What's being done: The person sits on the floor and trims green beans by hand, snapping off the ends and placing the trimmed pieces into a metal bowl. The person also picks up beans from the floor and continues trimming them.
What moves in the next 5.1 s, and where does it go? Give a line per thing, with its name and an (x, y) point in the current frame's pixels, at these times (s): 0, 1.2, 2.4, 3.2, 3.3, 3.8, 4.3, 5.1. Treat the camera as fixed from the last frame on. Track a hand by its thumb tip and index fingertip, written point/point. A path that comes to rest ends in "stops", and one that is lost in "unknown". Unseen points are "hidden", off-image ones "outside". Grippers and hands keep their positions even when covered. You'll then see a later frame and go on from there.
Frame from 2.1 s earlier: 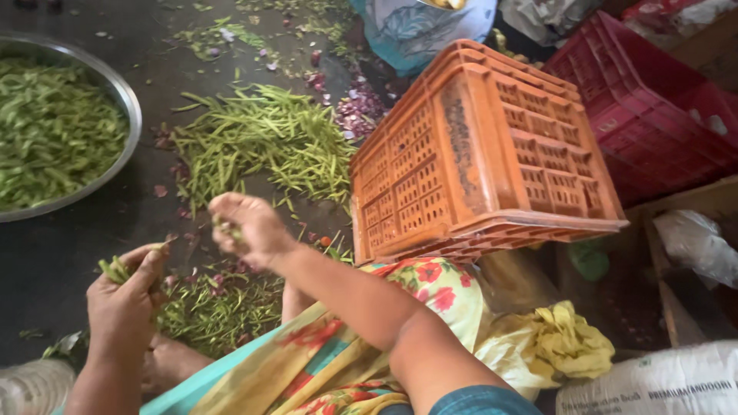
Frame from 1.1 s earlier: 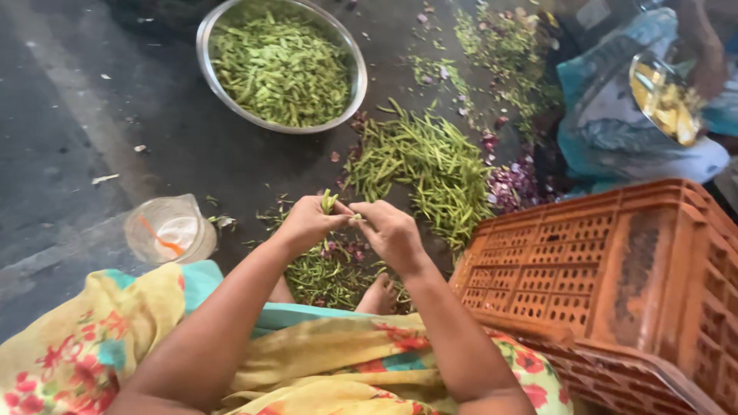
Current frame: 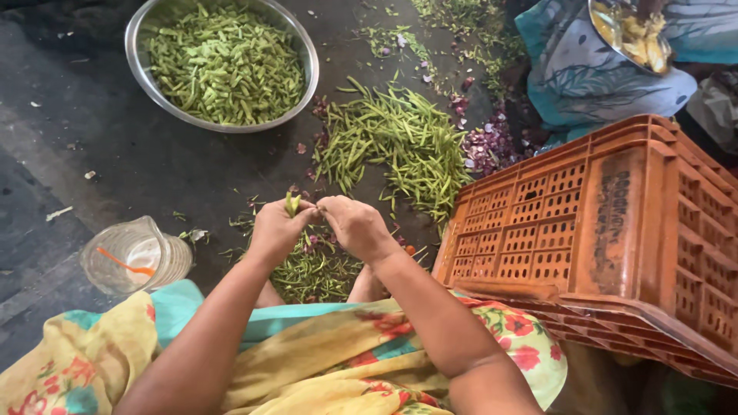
bunch of green beans: (293, 204) (281, 192) (296, 209) (280, 205) (275, 200) (302, 217) (281, 205) (311, 217)
handful of snapped bean pieces: hidden hidden hidden hidden hidden hidden (364, 194) (334, 219)
left hand: (312, 211)/(314, 210) (303, 201)/(306, 198) (324, 216)/(330, 213) (304, 199)/(310, 203) (301, 201)/(306, 202) (316, 225)/(316, 218) (312, 206)/(319, 207) (328, 224)/(321, 213)
right hand: (326, 212)/(320, 206) (301, 162)/(296, 154) (334, 214)/(331, 207) (307, 253)/(310, 248) (307, 256)/(313, 247) (330, 221)/(327, 218) (364, 189)/(364, 184) (347, 192)/(325, 216)

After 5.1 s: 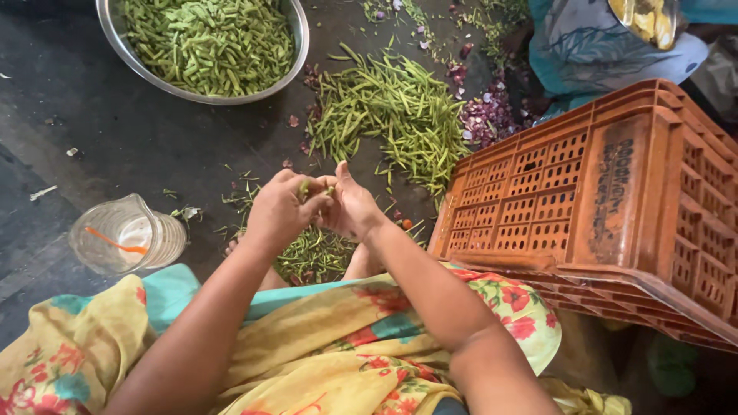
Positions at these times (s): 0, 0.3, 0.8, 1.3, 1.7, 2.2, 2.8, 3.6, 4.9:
bunch of green beans: (306, 190) (305, 199) (303, 189) (291, 183) (280, 176) (299, 184) (291, 186) (298, 189) (286, 199)
handful of snapped bean pieces: (330, 193) hidden hidden hidden (358, 165) (360, 169) (361, 173) hidden (339, 203)
left hand: (324, 197)/(316, 186) (318, 205)/(310, 196) (310, 191)/(311, 178) (312, 182)/(318, 181) (301, 173)/(306, 171) (310, 187)/(315, 185) (309, 184)/(315, 189) (313, 192)/(317, 191) (278, 161)/(311, 166)
right hand: (342, 164)/(320, 190) (317, 187)/(314, 186) (327, 181)/(329, 175) (320, 180)/(321, 178) (359, 154)/(357, 154) (326, 183)/(325, 169) (357, 161)/(354, 159) (332, 175)/(334, 173) (326, 184)/(317, 181)

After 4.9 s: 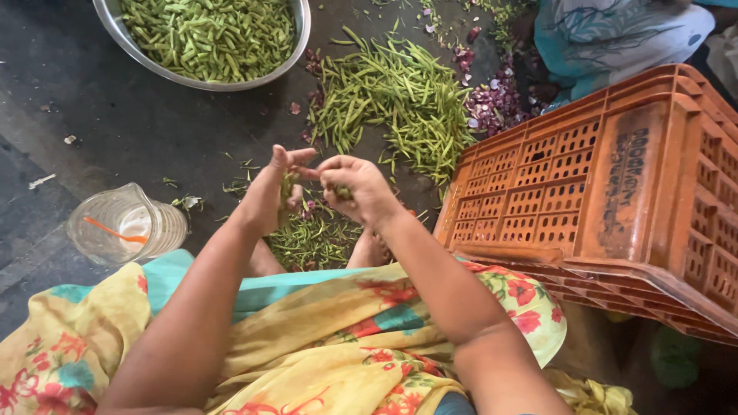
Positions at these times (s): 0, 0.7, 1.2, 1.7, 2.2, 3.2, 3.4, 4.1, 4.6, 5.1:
bunch of green beans: (287, 188) (308, 179) (296, 184) (302, 197) (309, 168) (298, 171) (305, 165) (290, 185) (290, 190) (309, 176)
handful of snapped bean pieces: (341, 193) hidden hidden hidden hidden (372, 154) (362, 165) hidden hidden hidden
left hand: (278, 149)/(313, 154) (306, 181)/(304, 176) (297, 175)/(300, 174) (308, 204)/(307, 164) (310, 172)/(321, 178) (298, 165)/(309, 173) (298, 166)/(310, 172) (294, 164)/(301, 166) (294, 169)/(301, 170) (300, 177)/(305, 165)
right hand: (328, 173)/(319, 170) (321, 181)/(326, 171) (318, 169)/(320, 166) (303, 186)/(298, 190) (335, 159)/(333, 157) (370, 132)/(364, 135) (367, 141)/(350, 143) (308, 183)/(306, 182) (307, 181)/(312, 179) (317, 183)/(311, 165)

